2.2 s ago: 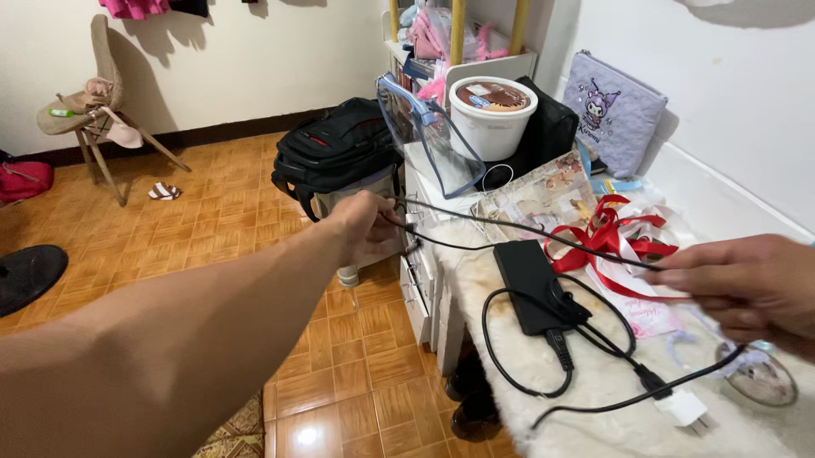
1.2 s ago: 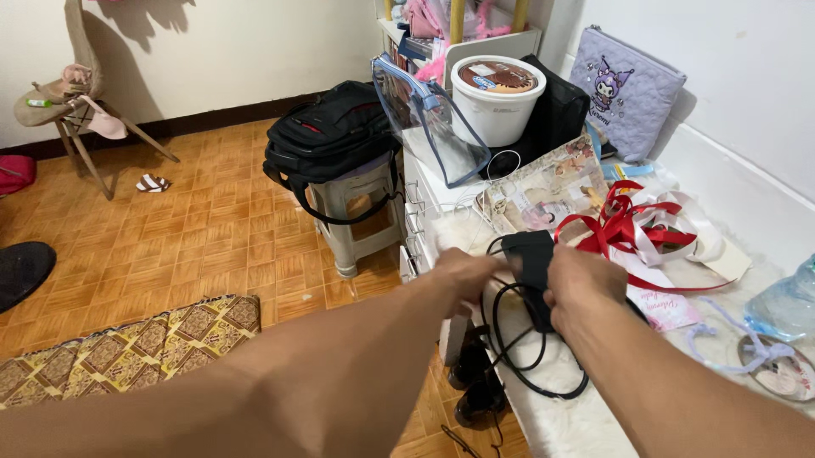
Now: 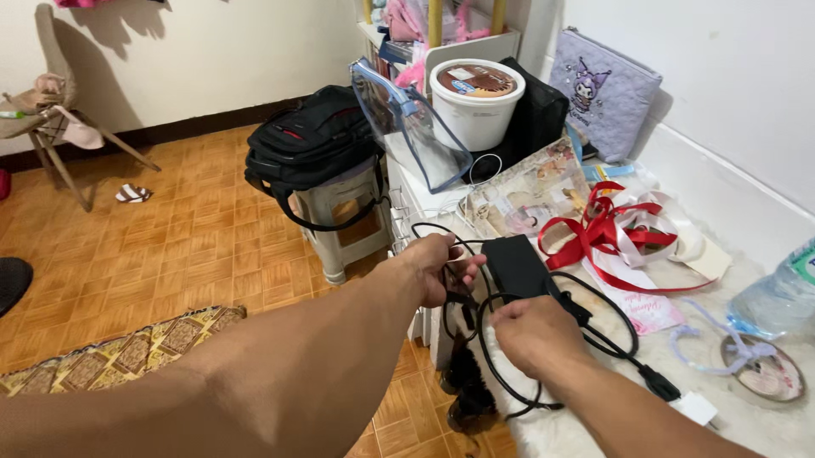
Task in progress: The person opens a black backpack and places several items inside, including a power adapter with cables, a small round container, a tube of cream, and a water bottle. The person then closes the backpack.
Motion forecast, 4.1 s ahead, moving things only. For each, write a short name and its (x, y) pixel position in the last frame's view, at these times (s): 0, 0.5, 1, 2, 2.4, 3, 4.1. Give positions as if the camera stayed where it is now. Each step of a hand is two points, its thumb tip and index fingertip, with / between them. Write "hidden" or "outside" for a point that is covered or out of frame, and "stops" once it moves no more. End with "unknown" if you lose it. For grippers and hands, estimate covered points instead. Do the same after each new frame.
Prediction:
black power adapter with cables: (520, 274) (524, 288) (530, 294) (522, 287) (526, 289) stops
left hand: (450, 235)/(459, 252) (459, 244)/(474, 252) (452, 225)/(446, 241) (477, 235)/(489, 267) (463, 229)/(491, 242) (437, 195)/(475, 245) (447, 207)/(455, 219)
right hand: (504, 327)/(497, 329) (494, 364)/(491, 363) (515, 417)/(515, 415) (481, 218)/(483, 216) (499, 228)/(487, 219) (471, 192)/(470, 190) (543, 406)/(541, 413)

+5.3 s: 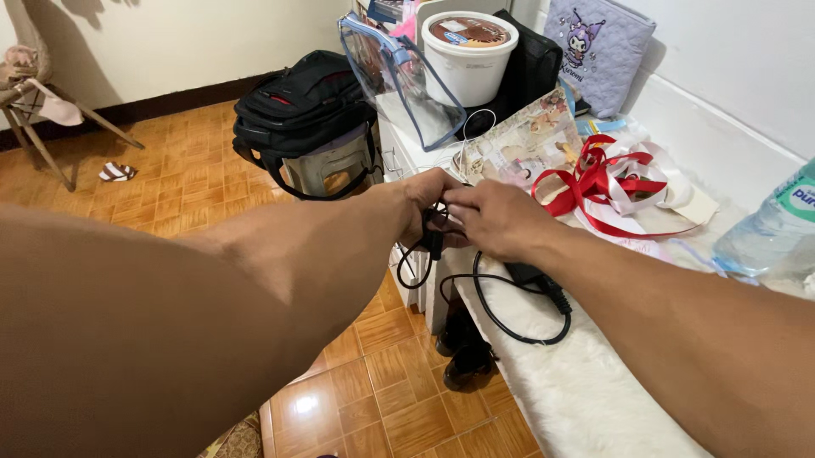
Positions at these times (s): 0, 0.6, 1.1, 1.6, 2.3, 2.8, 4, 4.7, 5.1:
black power adapter with cables: (520, 272) (515, 235) (511, 242) (513, 263) (511, 242) (520, 248) (484, 225) (494, 240) (489, 230)
left hand: (472, 186)/(455, 205) (446, 183)/(446, 190) (458, 192)/(451, 198) (469, 152)/(460, 206) (453, 193)/(459, 192) (482, 187)/(477, 215) (446, 195)/(457, 203) (440, 181)/(435, 196) (416, 191)/(422, 185)
right hand: (457, 213)/(447, 206) (483, 332)/(480, 329) (639, 333)/(612, 330) (484, 214)/(481, 223) (568, 340)/(554, 322) (486, 175)/(484, 175) (473, 217)/(468, 216) (445, 243)/(446, 239) (452, 232)/(452, 233)

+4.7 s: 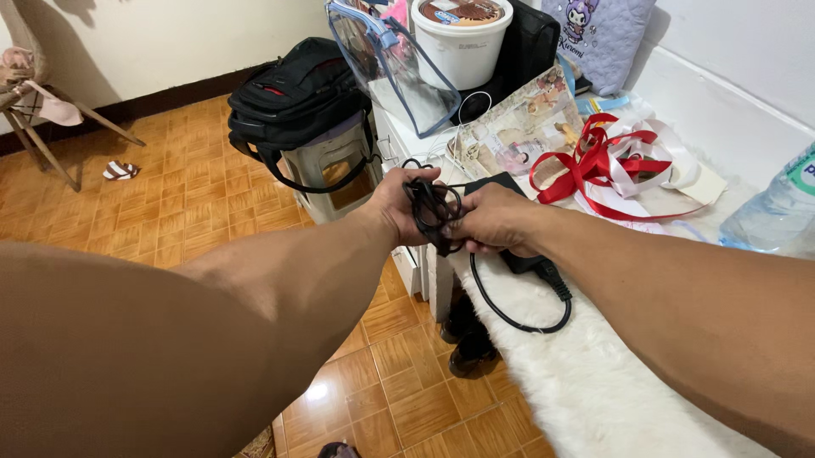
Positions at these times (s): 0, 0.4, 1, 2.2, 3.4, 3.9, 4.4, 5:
black power adapter with cables: (497, 229) (491, 219) (509, 245) (517, 239) (516, 232) (507, 204) (516, 219) (516, 214)
left hand: (438, 170)/(433, 186) (414, 181)/(420, 175) (429, 189)/(444, 198) (431, 227)/(435, 239) (433, 214)/(417, 213) (416, 195)/(424, 211) (417, 197)/(421, 209) (411, 190)/(419, 194)
right hand: (446, 234)/(446, 230) (453, 223)/(453, 224) (447, 199)/(447, 202) (460, 224)/(452, 220) (415, 172)/(419, 169) (441, 221)/(439, 211) (436, 213)/(437, 192) (440, 217)/(446, 217)

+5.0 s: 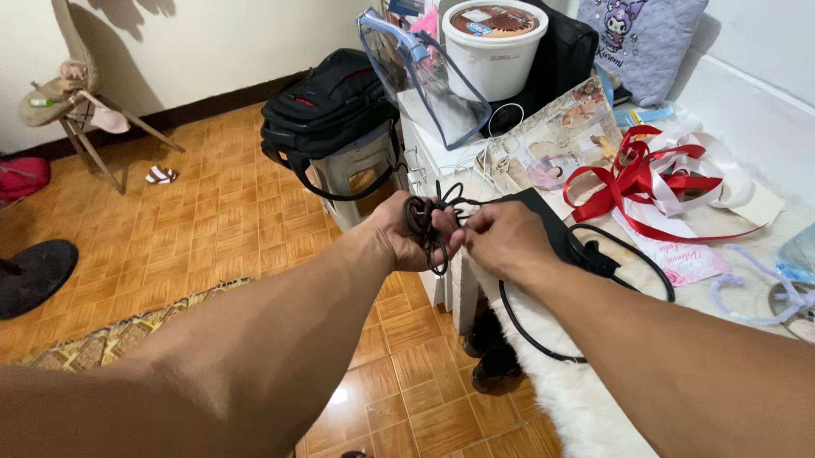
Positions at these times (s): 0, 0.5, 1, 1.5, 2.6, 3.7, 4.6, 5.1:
black power adapter with cables: (548, 232) (547, 276) (549, 253) (555, 256) (546, 249) (558, 249) (535, 259) (414, 207)
left hand: (438, 203)/(446, 208) (459, 240)/(453, 244) (461, 253)/(452, 238) (455, 234)/(440, 225) (500, 223)/(490, 237) (549, 223)/(519, 228) (543, 225)/(504, 222) (431, 169)/(409, 156)
right hand: (466, 232)/(473, 232) (467, 243)/(475, 252) (469, 214)/(462, 206) (457, 224)/(446, 216) (639, 274)/(649, 277) (554, 204)/(563, 212) (524, 206)/(516, 230) (394, 127)/(382, 168)

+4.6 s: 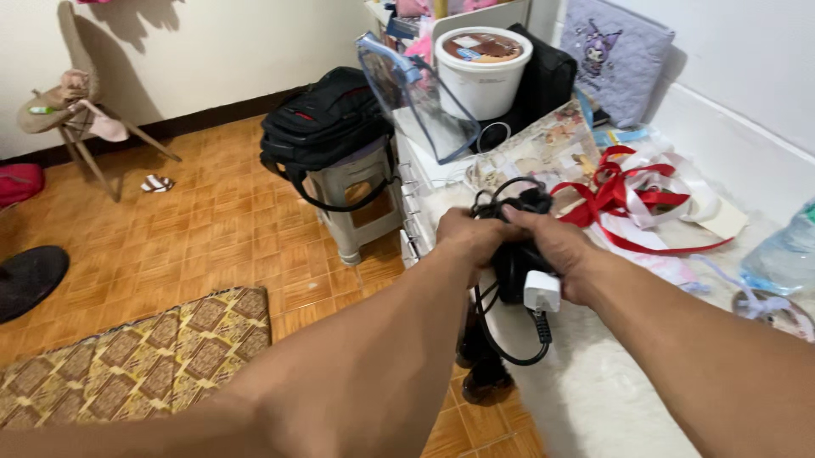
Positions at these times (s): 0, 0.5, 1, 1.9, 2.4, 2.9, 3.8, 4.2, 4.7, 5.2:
black power adapter with cables: (517, 261) (404, 209) (257, 158) (268, 76) (273, 74) (287, 93) (297, 97) (300, 100) (317, 111) (307, 128)
black backpack with red lining: (325, 122) (325, 122) (325, 122) (325, 122) (325, 122) (325, 122) (317, 112) (321, 121) (310, 115) (313, 113)
left hand: (524, 229)/(489, 226) (420, 174)/(400, 163) (238, 113)/(256, 118) (233, 103)/(242, 102) (269, 144)/(286, 112) (267, 145)/(298, 122) (286, 134)/(293, 126) (284, 120)/(294, 111) (301, 19)/(299, 22) (305, 16)/(297, 23)
right hand: (507, 211)/(500, 234) (387, 134)/(375, 173) (231, 114)/(234, 139) (258, 54)/(258, 75) (264, 45)/(269, 59) (274, 67)/(287, 81) (288, 68)/(300, 86) (293, 70)/(302, 85) (311, 89)/(314, 99) (297, 110)/(311, 119)

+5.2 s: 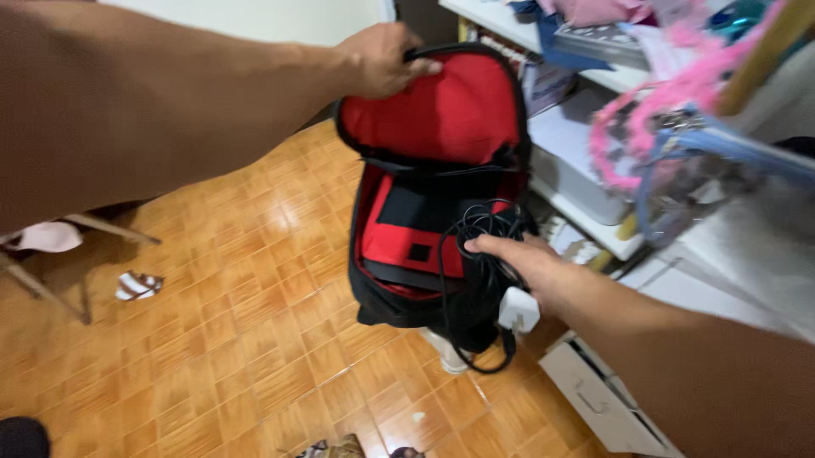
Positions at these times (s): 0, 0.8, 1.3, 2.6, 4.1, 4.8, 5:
black power adapter with cables: (486, 270) (476, 237) (481, 231) (441, 229) (448, 202) (443, 201) hidden
black backpack with red lining: (436, 210) (438, 214) (443, 216) (457, 213) (459, 207) (456, 208) (454, 214)
left hand: (438, 66)/(411, 74) (381, 207)/(315, 184) (412, 183)/(393, 207) (420, 176)/(421, 183) (423, 174)/(425, 176) (423, 176)/(427, 179) (421, 180)/(425, 183)
right hand: (471, 246)/(471, 243) (444, 208)/(436, 198) (451, 214)/(439, 192) (447, 196)/(456, 208) (424, 210)/(454, 211) (444, 199)/(452, 203) (458, 198)/(463, 210)

